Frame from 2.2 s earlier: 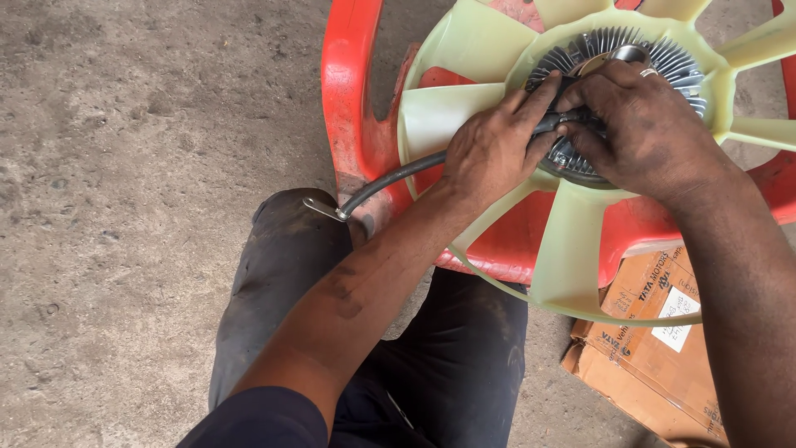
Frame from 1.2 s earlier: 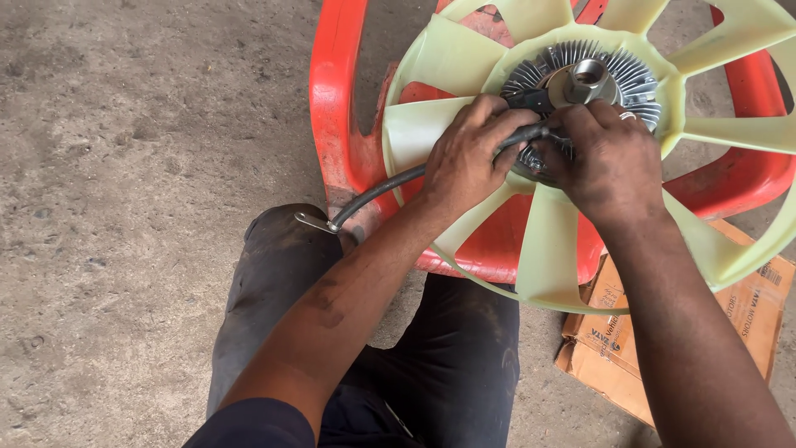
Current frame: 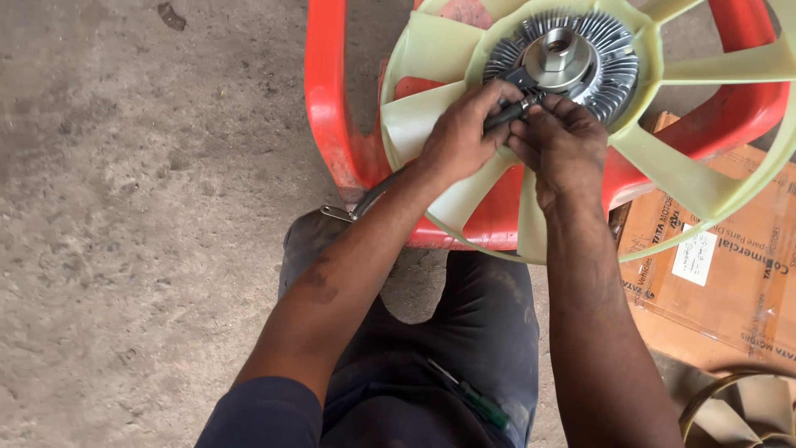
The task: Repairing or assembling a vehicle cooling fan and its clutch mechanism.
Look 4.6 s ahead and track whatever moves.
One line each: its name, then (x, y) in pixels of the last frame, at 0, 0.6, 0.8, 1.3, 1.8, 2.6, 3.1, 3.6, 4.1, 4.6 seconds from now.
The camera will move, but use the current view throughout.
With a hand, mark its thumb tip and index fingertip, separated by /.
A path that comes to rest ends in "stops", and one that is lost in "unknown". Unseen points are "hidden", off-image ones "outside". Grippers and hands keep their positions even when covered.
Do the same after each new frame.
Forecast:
black rubber hose with metal end bracket: (420, 164) (440, 171) (446, 162) (445, 168) (449, 161) (458, 162) (436, 167) (443, 159) (434, 164) (432, 164)
left hand: (512, 130)/(515, 97) (510, 122)/(526, 105) (512, 119)/(523, 103) (527, 134)/(516, 114) (519, 130)/(527, 104) (539, 120)/(541, 104) (529, 123)/(521, 108) (533, 119)/(525, 93) (534, 119)/(532, 97) (535, 121)/(539, 99)
right hand: (536, 110)/(542, 102) (536, 121)/(550, 104) (539, 124)/(552, 102) (542, 123)/(558, 104) (541, 125)/(555, 104) (544, 125)/(536, 127) (551, 111)/(541, 116) (552, 102)/(541, 119) (548, 104)/(536, 114) (547, 105)/(531, 119)

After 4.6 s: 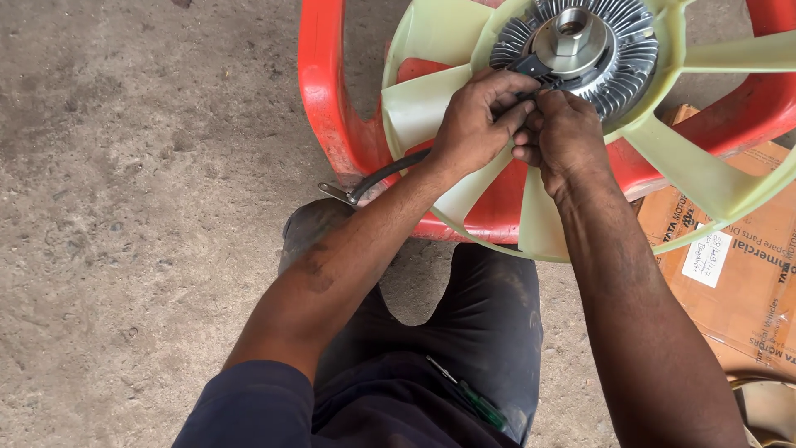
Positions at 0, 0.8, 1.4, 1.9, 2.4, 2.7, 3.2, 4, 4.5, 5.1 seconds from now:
black rubber hose with metal end bracket: (427, 153) (440, 145) (443, 143) (452, 144) (443, 157) (429, 165) (421, 174) (415, 197) (405, 185) (401, 178)
left hand: (531, 108)/(535, 86) (518, 94)/(525, 80) (521, 86)/(527, 73) (526, 82)/(523, 46) (519, 104)/(507, 75) (520, 104)/(527, 72) (517, 111)/(504, 113) (514, 126)/(511, 122) (509, 113)/(499, 119) (498, 111)/(482, 84)
right hand: (543, 92)/(527, 107) (548, 87)/(534, 103) (548, 87)/(524, 97) (548, 73)/(536, 95) (551, 82)/(538, 102) (548, 89)/(534, 101) (535, 94)/(528, 107) (526, 112)/(528, 104) (518, 110)/(502, 79) (509, 108)/(499, 85)

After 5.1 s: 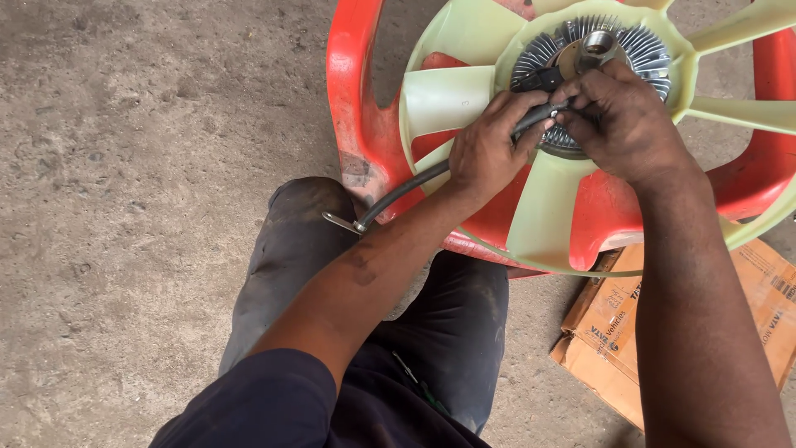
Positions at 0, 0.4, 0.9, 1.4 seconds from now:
right hand: (561, 124)/(560, 100) (564, 124)/(556, 99) (566, 120)/(559, 96) (666, 351)/(662, 349)

